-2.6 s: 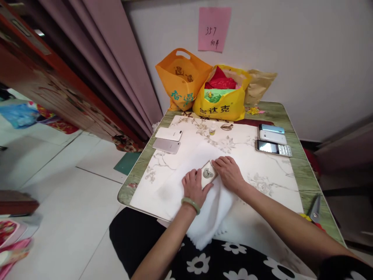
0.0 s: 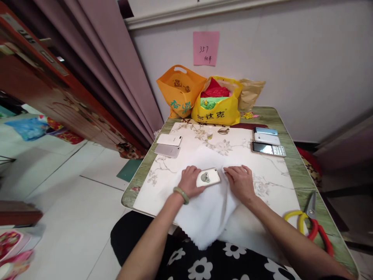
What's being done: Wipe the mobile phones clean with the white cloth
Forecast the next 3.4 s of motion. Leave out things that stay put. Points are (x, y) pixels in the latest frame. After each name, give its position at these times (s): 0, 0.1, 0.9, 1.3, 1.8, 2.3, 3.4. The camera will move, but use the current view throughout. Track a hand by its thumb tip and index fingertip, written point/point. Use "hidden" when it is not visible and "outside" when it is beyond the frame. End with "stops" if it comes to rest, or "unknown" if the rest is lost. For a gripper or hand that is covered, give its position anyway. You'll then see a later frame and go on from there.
gold smartphone with ring holder: (206, 178) (201, 182) (201, 172) (205, 169) (204, 171) (203, 171) (206, 177)
left hand: (203, 186)/(203, 174) (198, 180)/(204, 175) (204, 169)/(202, 172) (208, 169)/(208, 170) (203, 172)/(205, 169) stops
right hand: (227, 172)/(223, 169) (231, 174)/(227, 171) (224, 175)/(219, 173) (218, 179)/(213, 176) (207, 166)/(203, 162) (218, 180)/(210, 175) (233, 173)/(228, 168)

